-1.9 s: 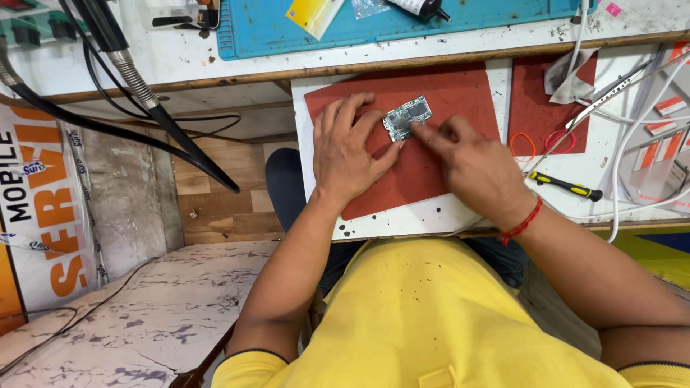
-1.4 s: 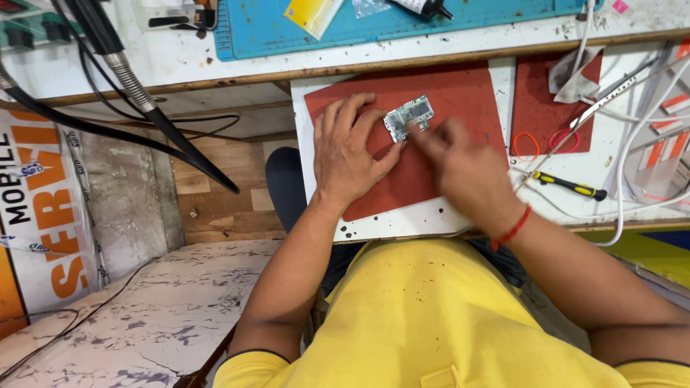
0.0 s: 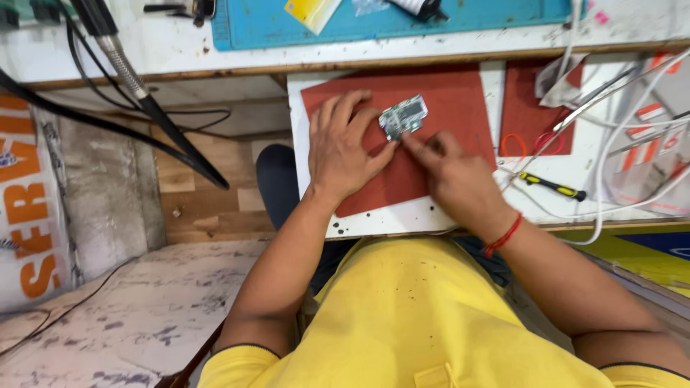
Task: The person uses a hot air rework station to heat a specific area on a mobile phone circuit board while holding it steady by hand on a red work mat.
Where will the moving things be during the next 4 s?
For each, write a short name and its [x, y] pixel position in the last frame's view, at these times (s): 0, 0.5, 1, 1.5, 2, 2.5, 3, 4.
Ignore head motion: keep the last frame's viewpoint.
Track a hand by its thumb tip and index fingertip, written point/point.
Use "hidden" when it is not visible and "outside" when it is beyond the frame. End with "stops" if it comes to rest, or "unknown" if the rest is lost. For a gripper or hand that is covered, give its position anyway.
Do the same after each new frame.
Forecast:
small green phone circuit board: [403, 117] [404, 140] [403, 134] [395, 131] [395, 133] [394, 133] [396, 124] [398, 122]
teal toothbrush: [403, 136] [423, 125] [424, 116] [415, 112] [416, 118] [413, 117] [398, 124] [394, 130]
left hand: [391, 147]/[377, 114] [396, 165]/[381, 131] [393, 159]/[379, 128] [385, 155]/[369, 127] [387, 156]/[371, 128] [388, 156]/[370, 128] [384, 149]/[369, 111] [387, 150]/[368, 102]
right hand: [436, 170]/[405, 136] [453, 163]/[429, 122] [453, 151]/[430, 111] [445, 150]/[428, 116] [440, 155]/[423, 118] [443, 153]/[418, 116] [429, 152]/[396, 122] [432, 163]/[398, 131]

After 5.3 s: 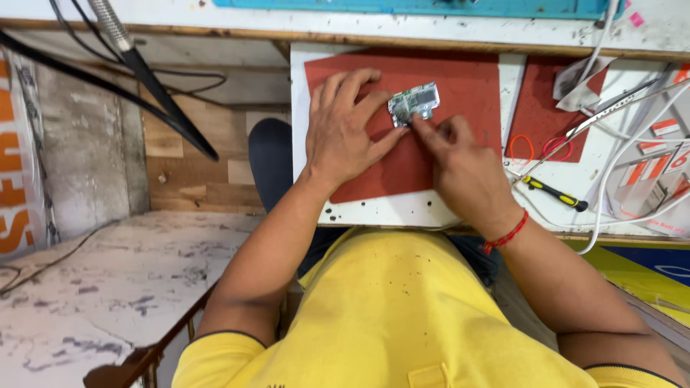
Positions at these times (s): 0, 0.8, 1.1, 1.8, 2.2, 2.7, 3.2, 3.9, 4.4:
teal toothbrush: [412, 117] [435, 94] [436, 90] [444, 94] [419, 104] [429, 98] [435, 93] [457, 74] [495, 111]
left hand: [399, 133]/[387, 96] [399, 139]/[383, 104] [400, 133]/[385, 98] [394, 136]/[385, 96] [397, 136]/[390, 99] [397, 134]/[387, 97] [395, 134]/[386, 99] [399, 135]/[388, 100] outside
right hand: [449, 155]/[418, 118] [457, 138]/[443, 99] [480, 116]/[449, 85] [485, 107]/[440, 89] [468, 118]/[420, 101] [475, 115]/[429, 100] [483, 127]/[434, 108] [491, 115]/[466, 86] [489, 122]/[501, 108]

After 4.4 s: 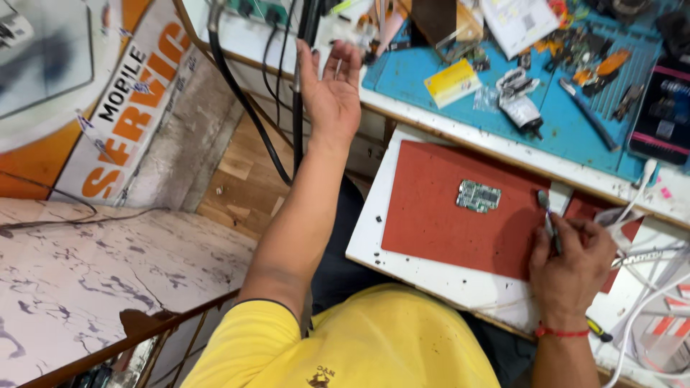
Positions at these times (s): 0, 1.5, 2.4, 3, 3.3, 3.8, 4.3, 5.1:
small green phone circuit board: [478, 196] [480, 207] [477, 212] [476, 211] [472, 207] [473, 204] stops
teal toothbrush: [551, 226] [570, 256] [570, 256] hidden hidden hidden hidden hidden
black hot air gun handpiece: [309, 22] [416, 206] [420, 207] [416, 210] [406, 206] [408, 206] [413, 204] [409, 211]
left hand: [303, 49]/[326, 50] [424, 197]/[430, 192] [428, 201]/[432, 195] [430, 203]/[433, 199] [422, 198]/[427, 196] [424, 196]/[425, 194] [429, 194]/[430, 191] [426, 204]/[425, 195]
right hand: [544, 234]/[557, 226] [503, 225]/[513, 195] [501, 222]/[499, 202] [498, 224]/[498, 200] [501, 223]/[499, 204] [502, 223]/[499, 202] [499, 213]/[500, 197] [499, 216]/[496, 194]

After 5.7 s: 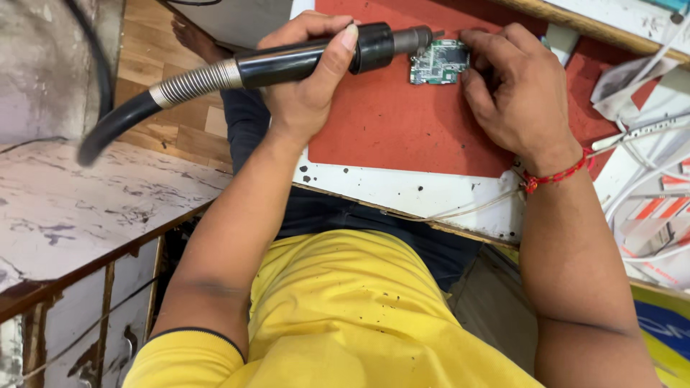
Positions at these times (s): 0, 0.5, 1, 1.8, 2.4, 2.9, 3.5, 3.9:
black hot air gun handpiece: [328, 57] [329, 66] [345, 81] [336, 56] [347, 66] [348, 61] [341, 68] [342, 70]
left hand: [349, 36]/[349, 29] [354, 50]/[357, 40] [368, 70]/[371, 57] [351, 42]/[351, 29] [374, 60]/[369, 43] [376, 54]/[367, 32] [369, 55]/[364, 66] [373, 58]/[368, 64]
right hand: [474, 74]/[468, 45] [470, 70]/[466, 37] [474, 74]/[472, 37] [476, 76]/[476, 43] [478, 71]/[473, 39] [478, 73]/[475, 42] [484, 74]/[486, 67] [484, 73]/[487, 67]

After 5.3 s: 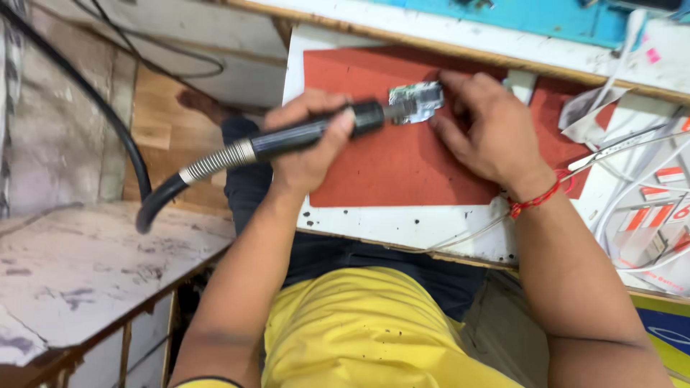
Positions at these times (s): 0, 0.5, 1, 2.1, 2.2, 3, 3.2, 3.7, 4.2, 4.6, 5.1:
black hot air gun handpiece: [329, 127] [338, 125] [338, 126] [331, 120] [337, 140] [323, 116] [323, 117] [330, 116] [332, 118] [326, 122] [318, 116]
left hand: [348, 114]/[343, 103] [356, 116]/[350, 102] [355, 107]/[350, 96] [353, 104]/[348, 92] [358, 135]/[353, 123] [348, 114]/[340, 100] [350, 112]/[342, 97] [353, 113]/[345, 99] [349, 106]/[343, 91] [354, 119]/[346, 102] [340, 108]/[336, 98]
right hand: [440, 117]/[444, 73] [448, 107]/[444, 73] [444, 104]/[440, 73] [449, 108]/[445, 72] [443, 120]/[438, 87] [442, 116]/[437, 93] [438, 111]/[434, 83] [441, 112]/[438, 85] [439, 111]/[436, 84] stops

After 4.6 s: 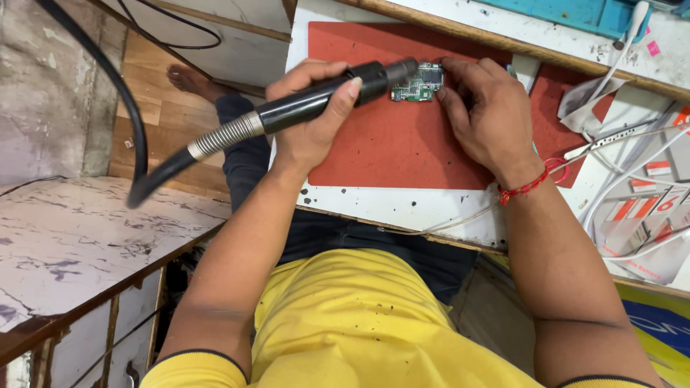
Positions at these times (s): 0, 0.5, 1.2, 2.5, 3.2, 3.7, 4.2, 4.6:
black hot air gun handpiece: [332, 95] [323, 89] [323, 86] [333, 98] [322, 85] [334, 96] [333, 94] [320, 80]
left hand: [361, 93]/[353, 75] [347, 80]/[342, 70] [347, 80]/[344, 67] [353, 86]/[346, 71] [339, 74]/[338, 68] [348, 78]/[345, 70] [350, 79]/[346, 70] [337, 68]/[335, 59]

